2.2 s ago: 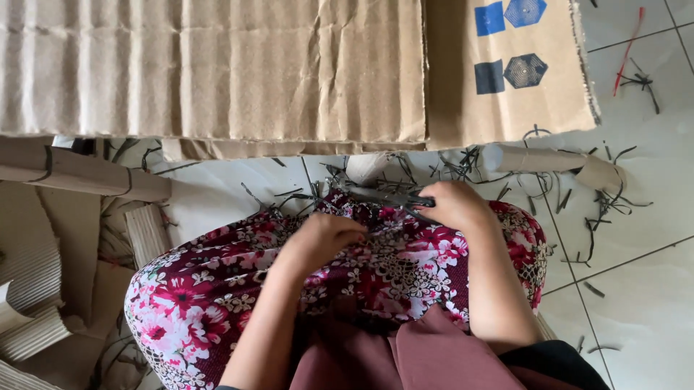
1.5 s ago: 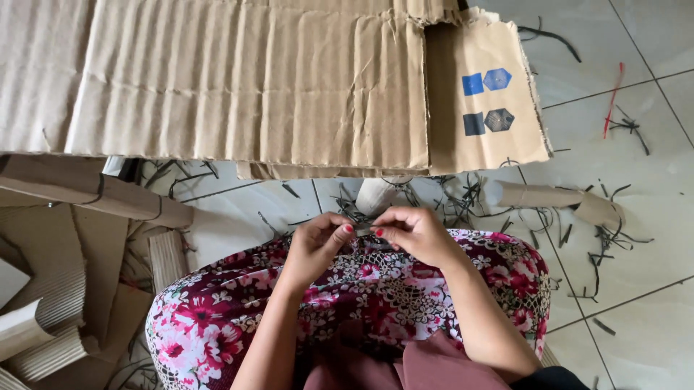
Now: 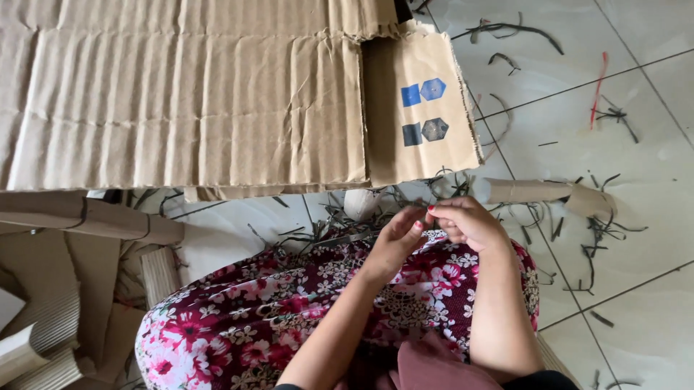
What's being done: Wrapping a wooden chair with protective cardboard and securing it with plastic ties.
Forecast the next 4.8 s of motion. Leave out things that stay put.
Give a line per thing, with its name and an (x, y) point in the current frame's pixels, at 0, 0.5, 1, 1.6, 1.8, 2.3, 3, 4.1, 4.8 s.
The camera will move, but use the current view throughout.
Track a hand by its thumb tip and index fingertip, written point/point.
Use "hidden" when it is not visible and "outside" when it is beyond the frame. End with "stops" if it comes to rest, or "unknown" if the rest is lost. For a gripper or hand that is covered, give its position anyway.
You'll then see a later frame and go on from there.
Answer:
dark grey plastic tie: (425, 212) (425, 211) hidden hidden hidden hidden (381, 215) (369, 208) (365, 209)
left hand: (422, 221)/(421, 205) (411, 207)/(411, 208) (321, 200)/(321, 198) (342, 172)/(331, 161) (344, 172)/(332, 159) (322, 199)/(314, 180) (378, 227)/(377, 228) (358, 213)/(357, 198) (355, 208)/(344, 181)
right hand: (434, 210)/(432, 218) (437, 215)/(436, 209) (445, 183)/(451, 174) (413, 172)/(427, 165) (401, 172)/(418, 168) (390, 191)/(410, 197) (385, 217)/(385, 219) (373, 212)/(368, 215) (370, 216)/(364, 222)

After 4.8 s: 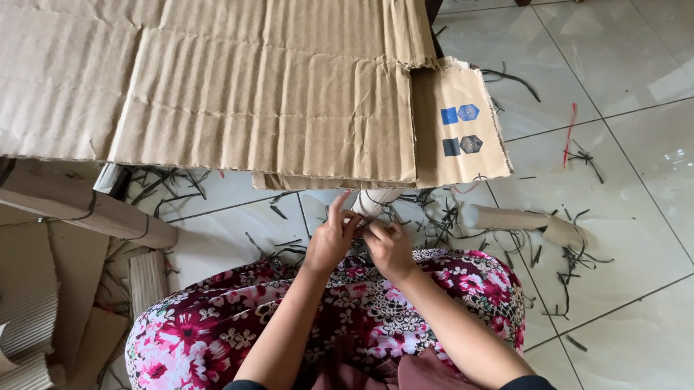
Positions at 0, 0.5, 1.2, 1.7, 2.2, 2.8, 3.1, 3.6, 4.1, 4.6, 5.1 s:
dark grey plastic tie: (363, 221) (358, 230) (351, 231) (363, 217) (364, 230) (362, 230) (361, 228) (366, 231) (366, 231) (365, 222) (366, 225)
left hand: (354, 220)/(345, 193) (352, 221)/(348, 222) (343, 217)/(349, 224) (337, 209)/(343, 214) (360, 221)/(357, 218) (360, 220)/(359, 223) (361, 224)/(359, 220) (357, 221)/(361, 220) (358, 220)/(354, 224) (348, 210)/(349, 217) (362, 222)/(358, 229)
right hand: (367, 228)/(361, 234) (363, 237)/(362, 234) (354, 234)/(360, 239) (383, 225)/(385, 228) (372, 239)/(377, 242) (361, 235)/(368, 238) (355, 237)/(365, 238) (367, 235)/(373, 238) (369, 250)/(373, 253) (376, 237)/(380, 244) (372, 239)/(375, 241)

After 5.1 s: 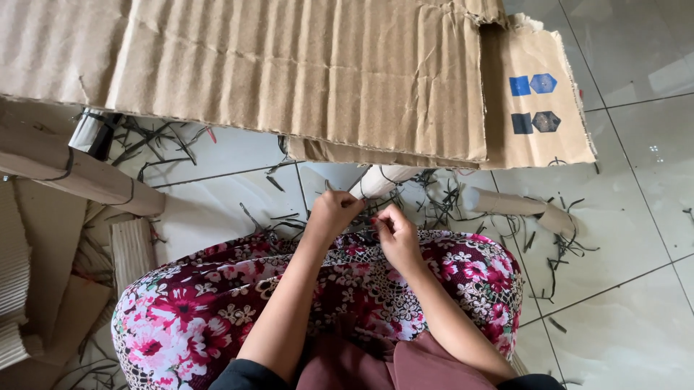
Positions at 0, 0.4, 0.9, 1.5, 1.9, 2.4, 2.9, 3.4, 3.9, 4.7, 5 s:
black-handled scissors: (367, 228) (367, 228) (367, 228) (367, 228) (367, 228) (367, 228) (367, 228) (367, 228) (365, 228) (363, 228) (388, 231)
left hand: (363, 200)/(358, 207) (342, 190)/(352, 197) (371, 206)/(372, 204) (363, 201)/(364, 201) (360, 206)/(364, 185) (357, 207)/(344, 171) (360, 206)/(362, 207) (336, 195)/(347, 197) (360, 216)/(363, 214) (342, 211)/(349, 214) (336, 213)/(345, 213)
right hand: (371, 219)/(375, 221) (371, 219)/(377, 222) (367, 222)/(372, 225) (364, 208)/(373, 203) (371, 201)/(374, 199) (369, 204)/(369, 203) (363, 213)/(363, 209) (386, 199)/(388, 197) (365, 226)/(358, 221) (370, 222)/(376, 215) (420, 244)/(415, 223)

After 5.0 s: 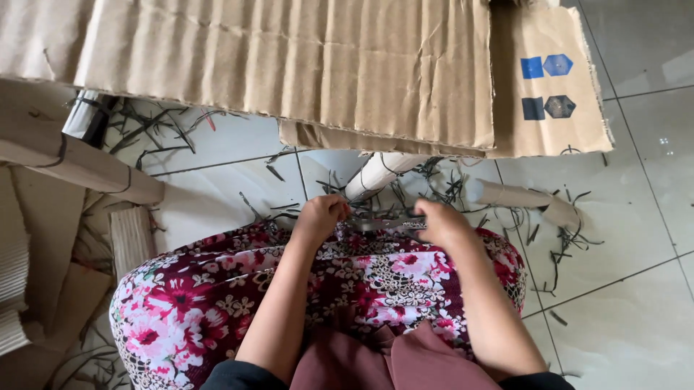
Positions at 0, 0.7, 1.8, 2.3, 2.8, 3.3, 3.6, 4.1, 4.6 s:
cardboard-wrapped wooden chair: (271, 65) (271, 65) (271, 65) (271, 65) (271, 65) (271, 65) (271, 65) (271, 65) (226, 10)
black-handled scissors: (393, 223) (397, 213) (362, 215) (346, 226) (359, 234) stops
grey plastic tie: hidden hidden hidden hidden hidden (315, 251) (371, 255) (370, 205) (403, 192)
left hand: (339, 204)/(349, 205) (340, 210)/(351, 210) (322, 202)/(330, 209) (332, 249)/(320, 227) (336, 267)/(329, 258) (343, 277)/(339, 267) (357, 268)/(334, 246) (339, 224)/(344, 210) (313, 212)/(322, 202)
right hand: (424, 237)/(420, 216) (408, 232)/(410, 227) (378, 228)/(378, 211) (361, 246)/(364, 241) (361, 226)/(356, 222) (316, 237)/(308, 241) (374, 239)/(368, 240) (387, 187)/(396, 184) (356, 167)/(385, 160)

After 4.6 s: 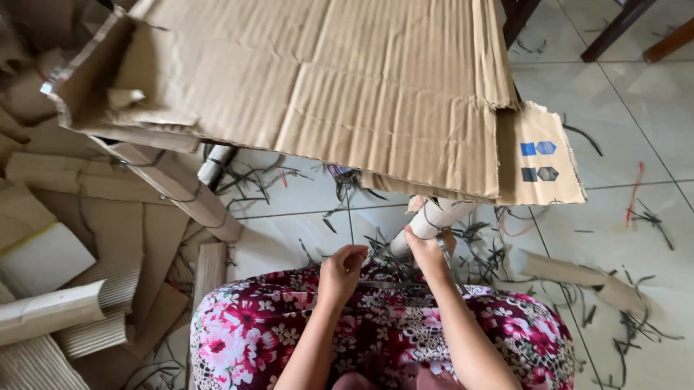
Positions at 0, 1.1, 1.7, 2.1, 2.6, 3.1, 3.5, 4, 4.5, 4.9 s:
cardboard-wrapped wooden chair: (320, 103) (366, 117) (380, 81) (418, 66) (417, 51) (408, 30) (410, 22) (399, 43) (372, 125) (372, 125)
grey plastic tie: (442, 247) (499, 251) (544, 279) (580, 286) (578, 282) (597, 283) (631, 280) (640, 271) (602, 292) (415, 298)
left hand: (358, 257)/(367, 249) (253, 225)/(234, 212) (236, 209)/(213, 228) (261, 206)/(234, 209) (278, 254)/(239, 239) (271, 257)/(228, 240) (271, 260)/(224, 242) (270, 254)/(222, 238) (272, 264)/(211, 266) (404, 314)/(411, 295)
right hand: (400, 220)/(426, 216) (439, 221)/(460, 236) (472, 253)/(498, 250) (524, 240)/(551, 237) (527, 233)/(551, 229) (540, 228)/(565, 226) (564, 223)/(590, 216) (567, 216)/(599, 208) (580, 235)/(654, 213) (414, 312)/(411, 307)

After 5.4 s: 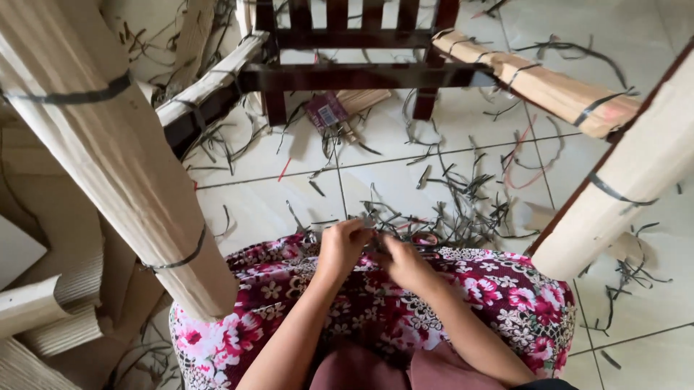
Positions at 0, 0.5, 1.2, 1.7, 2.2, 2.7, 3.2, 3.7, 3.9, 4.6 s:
grey plastic tie: (374, 237) (376, 233) (361, 209) (351, 194) (332, 201) (345, 202) (357, 229) (347, 234) (330, 257) outside
short dark plastic tie: hidden (288, 215) (294, 208) (351, 187) (351, 208) hidden hidden hidden hidden hidden
left hand: (375, 234)/(370, 233) (378, 252)/(365, 210) (384, 307)/(382, 303) (356, 253)/(351, 245) (356, 219)/(360, 214) (375, 239)/(378, 232) (367, 274)/(374, 266) (352, 290)/(355, 284) (363, 303)/(354, 297) outside/(121, 388)
right hand: (377, 258)/(375, 247) (382, 238)/(380, 234) (307, 222)/(311, 217) (355, 205)/(352, 196) (360, 229)/(354, 230) (400, 264)/(397, 267) (399, 258)/(399, 259) (396, 264)/(392, 262) (383, 276)/(375, 271) outside/(193, 389)

